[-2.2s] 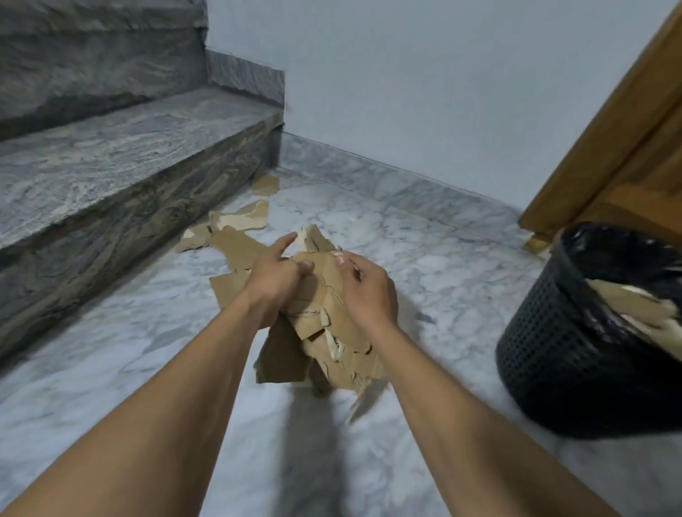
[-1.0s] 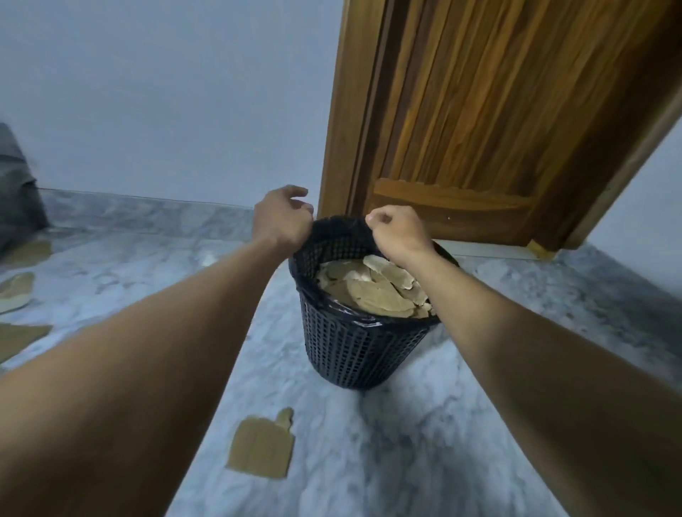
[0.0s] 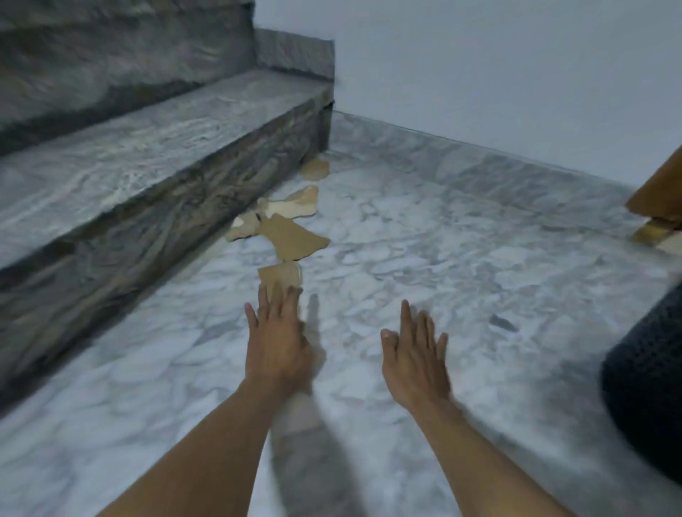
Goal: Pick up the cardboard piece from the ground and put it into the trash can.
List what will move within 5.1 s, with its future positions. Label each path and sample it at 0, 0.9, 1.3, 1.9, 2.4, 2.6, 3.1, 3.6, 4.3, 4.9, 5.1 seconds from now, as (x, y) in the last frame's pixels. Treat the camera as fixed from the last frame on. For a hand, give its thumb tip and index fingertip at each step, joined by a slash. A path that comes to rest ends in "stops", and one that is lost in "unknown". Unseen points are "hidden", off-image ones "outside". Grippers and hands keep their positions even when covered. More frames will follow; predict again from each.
large brown cardboard piece: (292, 238) (292, 238) (294, 239) (336, 299) (360, 384) (367, 388) (367, 405) (380, 420) (422, 412) (459, 488) (468, 483)
white-faced cardboard scrap: (291, 204) (291, 204) (293, 210) (359, 273) (381, 337) (386, 340) (376, 344) (385, 351) (435, 353) (473, 412) (484, 408)
small rounded brown cardboard piece: (314, 168) (314, 168) (307, 177) (386, 244) (445, 317) (453, 335) (450, 387) (446, 449) (491, 490) outside outside
small folded cardboard scrap: (244, 225) (244, 225) (243, 224) (269, 286) (310, 337) (313, 349) (331, 381) (355, 412) (406, 408) (430, 485) (430, 485)
small squarish cardboard scrap: (280, 278) (280, 278) (284, 268) (284, 386) hidden hidden hidden hidden outside (387, 462) (400, 485)
left hand: (297, 330)/(296, 291) (289, 231)/(265, 228) (269, 232)/(258, 218) (309, 308)/(291, 283) (358, 381)/(321, 337) (355, 381)/(317, 355) (374, 402)/(308, 363) (380, 412)/(330, 379) (389, 385)/(390, 366) outside/(391, 474) outside/(385, 460)
right hand: (389, 329)/(410, 301) (294, 175)/(316, 167) (279, 201)/(285, 191) (348, 277)/(364, 257) (377, 361)/(423, 325) (385, 366)/(426, 330) (386, 371)/(428, 352) (399, 385)/(433, 381) (454, 403)/(468, 425) (486, 470)/(524, 499) (501, 468)/(540, 498)

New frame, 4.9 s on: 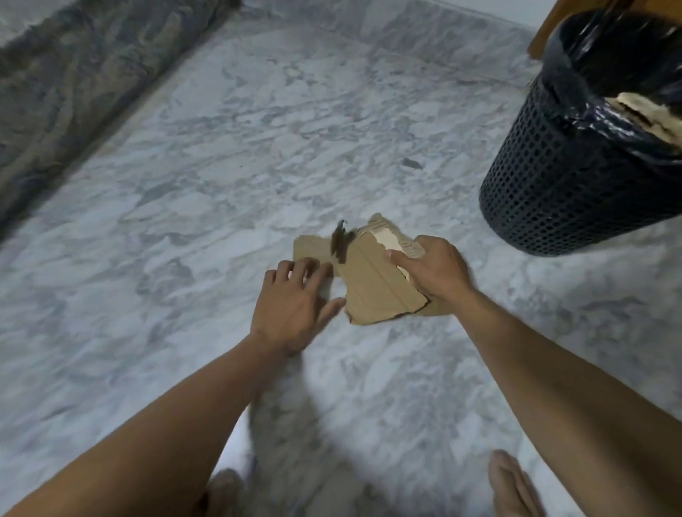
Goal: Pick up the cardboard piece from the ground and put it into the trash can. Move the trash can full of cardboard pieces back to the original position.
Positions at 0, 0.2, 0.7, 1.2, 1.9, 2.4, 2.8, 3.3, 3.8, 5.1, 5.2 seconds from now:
black mesh trash can: (586, 144) (586, 144) (586, 144) (586, 144) (586, 144) (601, 158) (621, 142) outside hidden hidden hidden
large brown cardboard piece: (377, 282) (384, 278) (408, 277) (455, 121) outside outside outside hidden hidden hidden hidden
white-faced cardboard scrap: (391, 238) (399, 233) (433, 236) (503, 35) hidden hidden hidden hidden hidden hidden hidden
small rounded brown cardboard piece: (435, 306) (443, 304) (466, 308) (556, 160) hidden hidden hidden hidden hidden hidden hidden
small folded cardboard scrap: (339, 242) (339, 242) (372, 228) (382, 48) outside hidden hidden hidden hidden hidden hidden
small squarish cardboard scrap: (313, 252) (323, 264) (365, 251) hidden hidden hidden hidden hidden hidden hidden hidden
left hand: (340, 298)/(322, 271) (343, 288)/(317, 262) (367, 262)/(353, 244) (376, 72)/(346, 74) outside (573, 61)/(582, 24) (581, 54)/(616, 16) outside unknown
right hand: (386, 251)/(411, 264) (396, 249)/(421, 262) (427, 249)/(447, 263) (489, 51)/(538, 72) outside outside outside unknown

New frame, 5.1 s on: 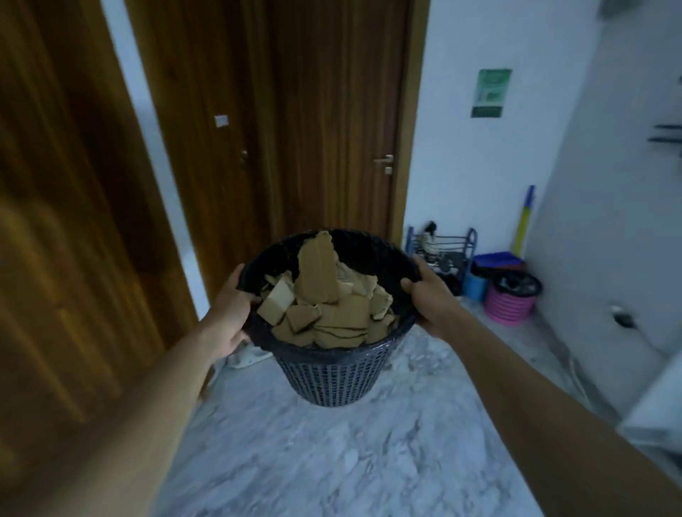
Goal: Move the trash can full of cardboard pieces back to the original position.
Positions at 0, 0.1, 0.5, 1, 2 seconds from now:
black mesh trash can: (330, 318) (346, 303) (412, 272) (467, 250) (549, 347)
large brown cardboard piece: (318, 270) (339, 256) (414, 236) (474, 225) (561, 339)
left hand: (258, 294)/(259, 264) (282, 268)/(278, 239) (370, 233)/(377, 215) (438, 217)/(446, 204) (533, 322)/(546, 319)
right hand: (402, 283)/(405, 254) (418, 276)/(418, 251) (465, 255)/(472, 239) (504, 242)/(520, 234) (572, 361)/(590, 362)

